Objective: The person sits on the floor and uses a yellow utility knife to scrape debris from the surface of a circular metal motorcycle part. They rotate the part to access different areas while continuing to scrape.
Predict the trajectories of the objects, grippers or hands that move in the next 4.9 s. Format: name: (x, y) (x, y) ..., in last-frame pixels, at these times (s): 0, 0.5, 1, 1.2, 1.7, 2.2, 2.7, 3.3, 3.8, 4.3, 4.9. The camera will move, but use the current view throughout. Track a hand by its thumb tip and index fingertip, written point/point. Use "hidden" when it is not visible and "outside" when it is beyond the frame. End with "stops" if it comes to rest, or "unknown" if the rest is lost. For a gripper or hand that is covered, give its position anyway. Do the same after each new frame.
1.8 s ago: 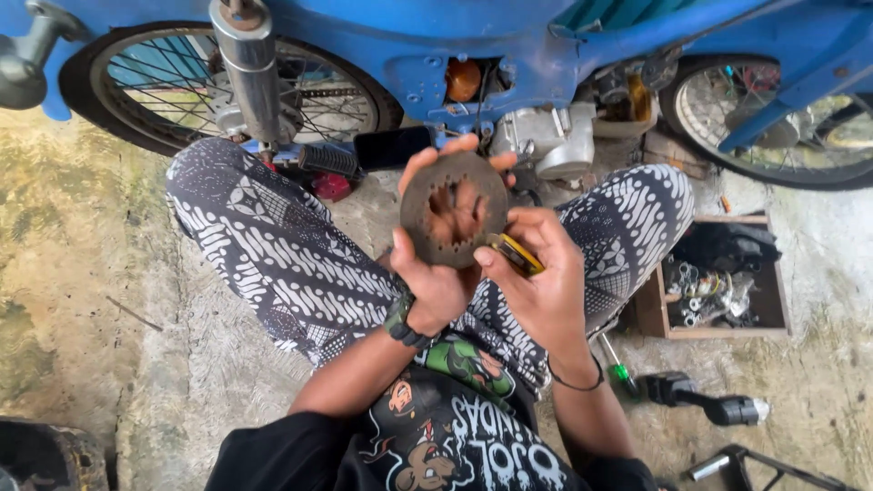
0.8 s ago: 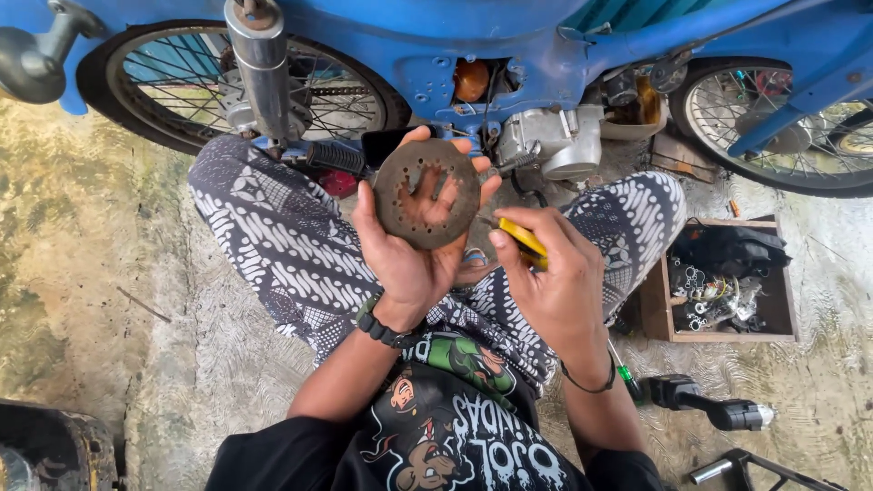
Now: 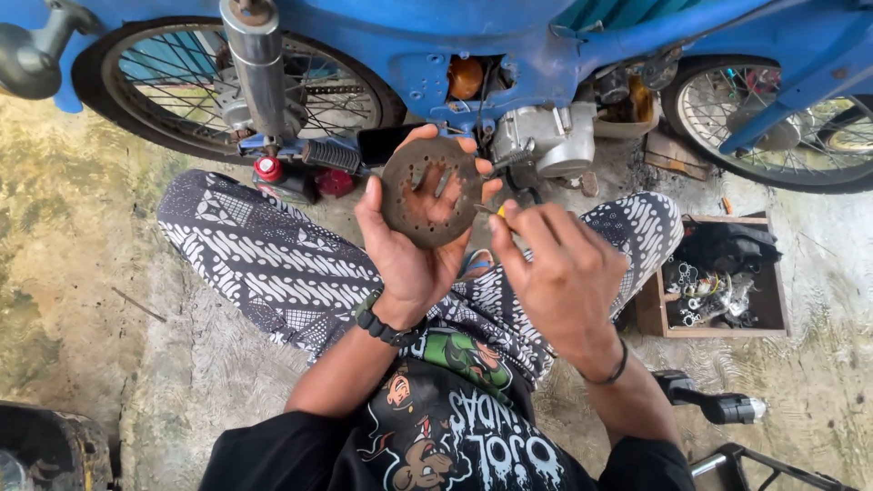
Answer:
yellow utility knife: (516, 224) (513, 225) (508, 231) (506, 229) (501, 228) (508, 226) (497, 238) (494, 236) (495, 235) (493, 237) (499, 230)
right hand: (489, 216)/(512, 229) (483, 218)/(514, 232) (480, 224)/(509, 238) (478, 218)/(509, 237) (473, 220)/(504, 237) (486, 218)/(512, 239) (472, 234)/(496, 239) (468, 232)/(496, 242) (470, 230)/(500, 240) (463, 235)/(492, 241) (474, 226)/(501, 238)

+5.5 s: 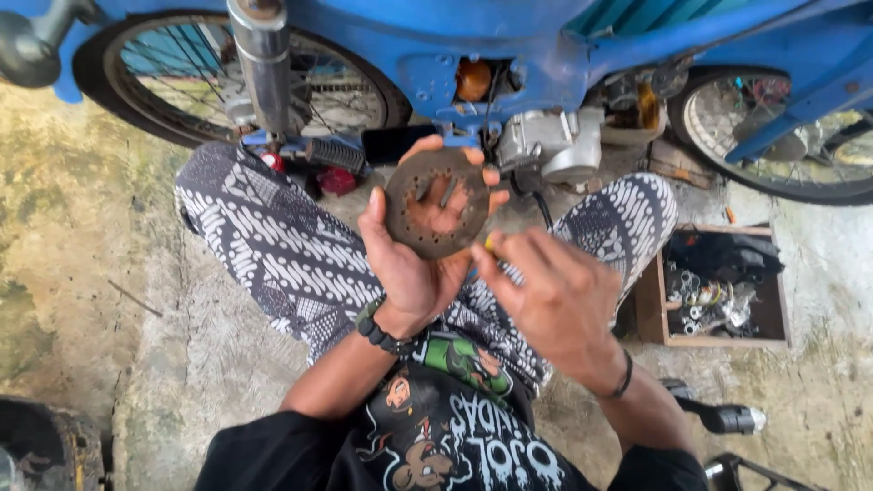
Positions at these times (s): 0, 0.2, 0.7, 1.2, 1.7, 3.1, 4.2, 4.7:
rusty perforated metal ring disc: (436, 203) (436, 202) (435, 201) (438, 201) (446, 209) (441, 225) (444, 234) (444, 235)
yellow utility knife: (499, 251) (499, 252) (504, 246) (499, 244) (552, 242) (506, 241) (498, 242) (484, 247)
left hand: (379, 189)/(440, 146) (379, 188)/(439, 148) (377, 186)/(439, 144) (381, 188)/(443, 145) (390, 194)/(462, 154) (397, 220)/(454, 175) (406, 226)/(460, 180) (400, 229)/(456, 181)
right hand: (472, 249)/(501, 255) (474, 240)/(508, 266) (478, 241)/(506, 251) (474, 239)/(500, 249) (523, 236)/(536, 218) (497, 253)/(517, 224) (496, 247)/(503, 215) (484, 259)/(486, 226)

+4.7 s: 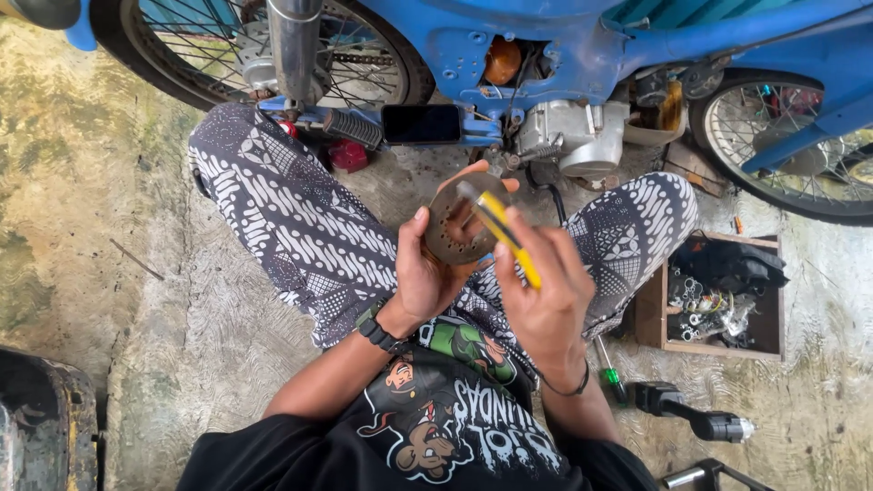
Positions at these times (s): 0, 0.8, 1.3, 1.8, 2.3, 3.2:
rusty perforated metal ring disc: (467, 218) (465, 222) (467, 225) (467, 228) (471, 235) (470, 236)
yellow utility knife: (506, 235) (498, 244) (499, 243) (513, 238) (510, 237) (497, 253)
left hand: (423, 209)/(483, 164) (428, 211)/(485, 168) (425, 212)/(487, 174) (428, 208)/(491, 176) (404, 196)/(501, 192) (383, 199)/(509, 190)
right hand: (505, 247)/(511, 212) (495, 258)/(498, 228) (498, 259)/(496, 230) (513, 253)/(512, 226) (517, 255)/(509, 229) (498, 263)/(493, 240)

